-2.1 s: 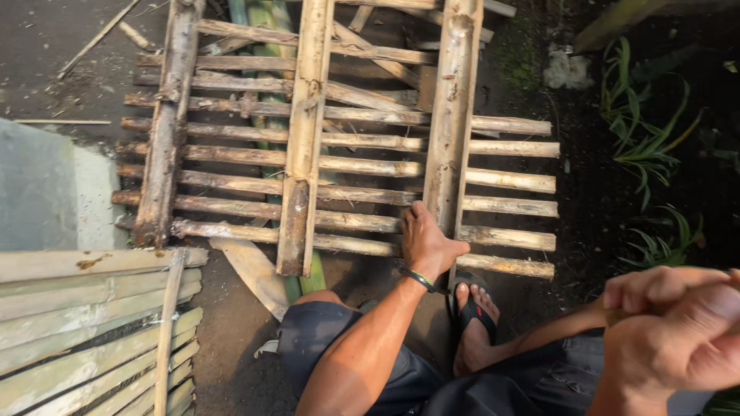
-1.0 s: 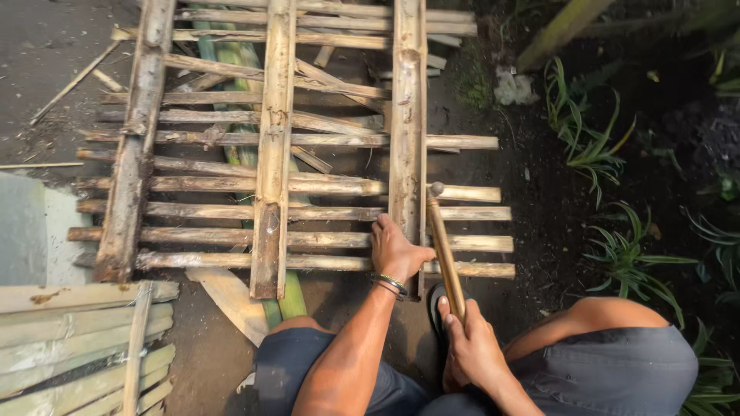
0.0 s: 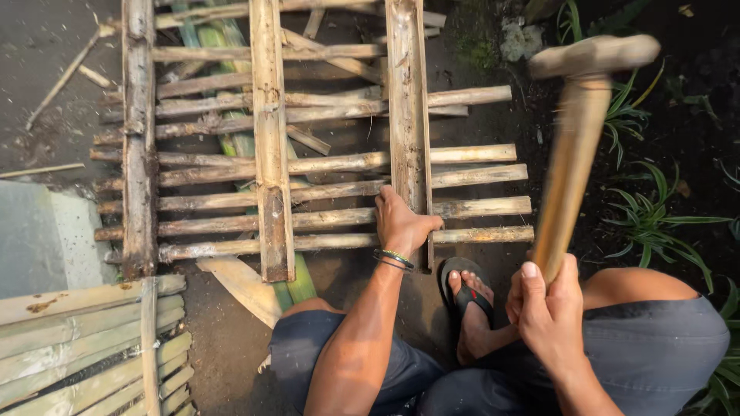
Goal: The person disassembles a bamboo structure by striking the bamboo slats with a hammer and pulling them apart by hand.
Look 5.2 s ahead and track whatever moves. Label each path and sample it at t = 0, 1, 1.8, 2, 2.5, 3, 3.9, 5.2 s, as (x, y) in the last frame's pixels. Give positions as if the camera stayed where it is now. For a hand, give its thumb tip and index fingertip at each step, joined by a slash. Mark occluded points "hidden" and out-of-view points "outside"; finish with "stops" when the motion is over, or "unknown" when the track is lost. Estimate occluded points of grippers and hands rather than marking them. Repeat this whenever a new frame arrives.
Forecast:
wooden-handled hammer: (575, 156) (454, 228) (452, 251) (486, 236) (452, 277) outside (578, 253) (714, 153)
long split bamboo rail: (408, 98) (407, 106) (399, 77) (402, 75) (403, 77) (404, 88) (407, 63) outside
slatted bamboo fence panel: (269, 121) (268, 135) (263, 97) (263, 85) (263, 83) (262, 97) (265, 87) outside
left hand: (439, 220)/(391, 193) (403, 196)/(394, 192) (401, 197)/(393, 198) (403, 203)/(395, 197) (405, 193)/(396, 190) (406, 196)/(395, 193) (425, 164)/(419, 158) (363, 242)/(348, 238)
right hand: (520, 267)/(523, 265) (457, 287)/(462, 270) (460, 295)/(464, 301) (477, 301)/(476, 314) (450, 320)/(453, 321) (546, 374)/(534, 383) (580, 307)/(588, 317) outside

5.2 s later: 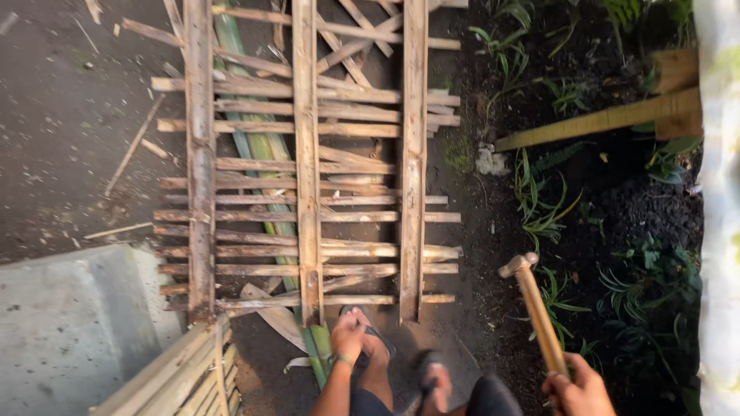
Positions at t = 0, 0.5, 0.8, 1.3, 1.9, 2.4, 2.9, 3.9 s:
wooden-handled hammer: (539, 314) (547, 119) (475, 59) outside outside outside (446, 83) outside
long split bamboo rail: (414, 133) (414, 133) (420, 42) (421, 41) (417, 43) (416, 49) (417, 55) (418, 60)
slatted bamboo fence panel: (306, 150) (306, 150) (306, 150) (306, 76) (302, 85) (300, 93) (301, 106) (297, 116)
left hand: (366, 319)/(357, 313) (395, 209)/(378, 205) (440, 151)/(399, 136) (437, 135)/(407, 129) (431, 145)/(407, 140) (427, 148)/(404, 142) (430, 149)/(407, 141) (439, 154)/(417, 149)
right hand: (550, 369)/(552, 354) (543, 173)/(543, 162) (475, 99)/(477, 109) (500, 7)/(503, 16) outside outside/(492, 6) (453, 108)/(460, 107) (454, 21)/(458, 23)

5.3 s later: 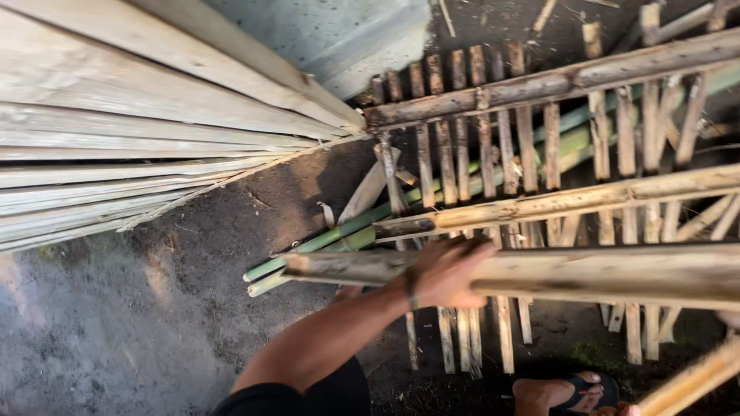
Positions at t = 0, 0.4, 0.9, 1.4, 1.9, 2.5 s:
wooden-handled hammer: hidden (511, 281) (303, 284) (410, 301) (503, 352) (549, 297)
long split bamboo rail: (578, 275) (434, 259) (328, 240) (286, 229) stops
left hand: (476, 298)/(492, 249) (289, 313)/(286, 271) (134, 315)/(101, 306) (310, 282)/(309, 262) (414, 244)/(416, 212) (413, 245)/(416, 215)

